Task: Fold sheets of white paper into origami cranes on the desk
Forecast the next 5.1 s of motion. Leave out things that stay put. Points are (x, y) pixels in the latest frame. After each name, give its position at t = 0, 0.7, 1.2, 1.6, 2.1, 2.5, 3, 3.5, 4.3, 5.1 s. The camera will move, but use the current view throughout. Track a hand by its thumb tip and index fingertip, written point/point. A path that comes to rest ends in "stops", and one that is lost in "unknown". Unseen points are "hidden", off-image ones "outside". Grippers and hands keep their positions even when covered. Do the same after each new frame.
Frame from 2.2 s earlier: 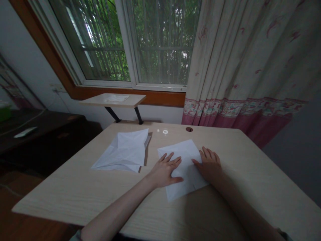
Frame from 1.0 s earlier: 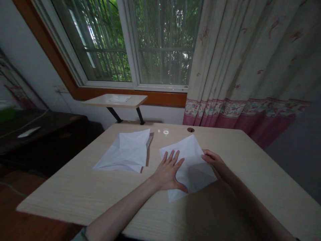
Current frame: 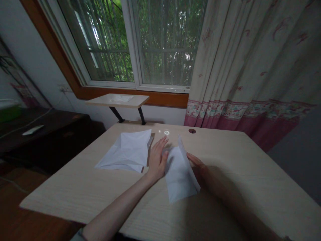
left hand: (167, 152)/(169, 141) (172, 156)/(177, 152) (178, 164)/(181, 156) (177, 165)/(183, 159) (179, 166)/(181, 155) (176, 160)/(175, 150) (176, 160)/(174, 150) (170, 157)/(172, 150) (167, 156)/(171, 149) (171, 162)/(174, 150)

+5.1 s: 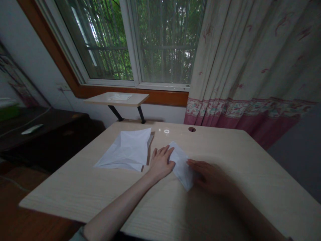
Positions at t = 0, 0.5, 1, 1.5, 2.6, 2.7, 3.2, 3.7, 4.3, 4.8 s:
white origami paper sheet: (181, 166) (180, 165) (185, 155) (192, 157) (188, 162) (188, 163) (190, 162) (190, 159) (189, 161) (192, 157)
left hand: (171, 160)/(174, 148) (167, 157)/(171, 148) (178, 158)/(173, 146) (171, 153)/(173, 148) (179, 167)/(176, 165) (180, 167)/(177, 165) (182, 166)/(183, 161) (180, 162)/(182, 151) (186, 182)/(182, 156) (179, 174)/(180, 165)
right hand: (195, 182)/(187, 164) (192, 186)/(182, 167) (200, 165)/(195, 157) (206, 155)/(206, 156) (204, 161)/(201, 151) (204, 161)/(201, 152) (205, 160)/(204, 153) (207, 161)/(206, 154) (204, 162)/(202, 154) (210, 159)/(211, 149)

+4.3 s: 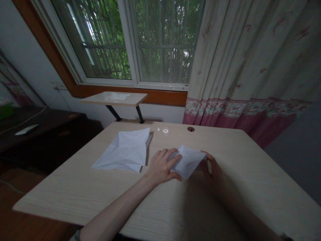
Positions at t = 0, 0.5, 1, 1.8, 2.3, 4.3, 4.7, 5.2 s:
white origami paper sheet: (188, 161) (191, 157) (191, 155) (191, 156) (190, 163) (187, 169) (186, 169) (187, 161)
left hand: (185, 182)/(181, 156) (178, 174)/(178, 165) (172, 167)/(177, 160) (174, 159)/(177, 157) (179, 161)/(178, 158) (181, 168)/(181, 156) (180, 164)/(176, 149) (178, 160)/(174, 146)
right hand: (203, 162)/(200, 154) (208, 159)/(210, 149) (210, 158)/(211, 149) (208, 159)/(208, 148) (205, 163)/(204, 151) (201, 164)/(195, 153) (195, 163)/(195, 150) (197, 163)/(199, 150)

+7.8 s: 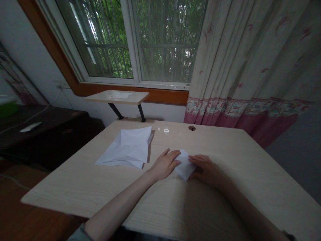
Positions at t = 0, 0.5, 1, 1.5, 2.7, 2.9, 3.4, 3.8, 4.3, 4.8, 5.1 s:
white origami paper sheet: (185, 165) (184, 164) (185, 165) (186, 164) (187, 163) (186, 161) (184, 159) (185, 160) (184, 159) (182, 158) (181, 158)
left hand: (179, 162)/(183, 154) (182, 168)/(183, 152) (184, 175)/(182, 147) (183, 176)/(185, 161) (183, 176)/(187, 154) (184, 177)/(186, 152) (184, 176)/(184, 151) (184, 176)/(185, 151) (183, 176)/(184, 150) (182, 172)/(182, 150) (183, 168)/(182, 149)
right hand: (191, 176)/(188, 160) (193, 166)/(187, 160) (195, 163)/(190, 155) (196, 158)/(195, 158) (195, 157)/(194, 154) (195, 158)/(194, 153) (198, 159)/(196, 153) (192, 163)/(194, 150) (194, 160)/(194, 152) (194, 164)/(188, 154) (190, 165)/(185, 153)

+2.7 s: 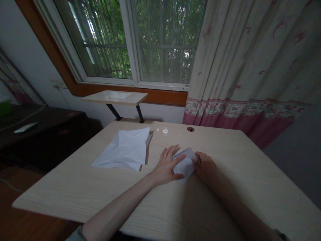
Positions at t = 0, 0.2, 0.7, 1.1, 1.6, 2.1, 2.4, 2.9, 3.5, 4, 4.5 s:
white origami paper sheet: (185, 164) (185, 162) (183, 161) (183, 161) (182, 160) (180, 159) (180, 159) (180, 159) stops
left hand: (182, 178)/(186, 156) (182, 179)/(185, 154) (182, 178)/(183, 152) (182, 178)/(183, 152) (182, 178)/(182, 152) (180, 174)/(181, 151) (181, 169)/(180, 151) (178, 162)/(174, 150) (179, 165)/(177, 156) (180, 164)/(180, 157) (176, 161)/(177, 151)
right hand: (194, 158)/(193, 156) (194, 159)/(193, 155) (196, 160)/(195, 154) (190, 165)/(192, 151) (193, 161)/(193, 153) (192, 165)/(186, 156) (189, 167)/(183, 155) (188, 167)/(183, 155) stops

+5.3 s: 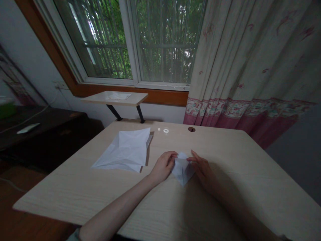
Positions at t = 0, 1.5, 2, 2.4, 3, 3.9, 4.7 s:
left hand: (173, 159)/(178, 155) (182, 179)/(181, 161) (185, 186)/(183, 162) (178, 165)/(181, 162) (177, 166)/(180, 163) (175, 163)/(179, 162) (174, 168)/(181, 159)
right hand: (195, 165)/(193, 151) (191, 169)/(185, 165) (191, 169)/(185, 165) (191, 167)/(187, 165) (189, 172)/(187, 173) (188, 174)/(185, 175) (193, 168)/(187, 162)

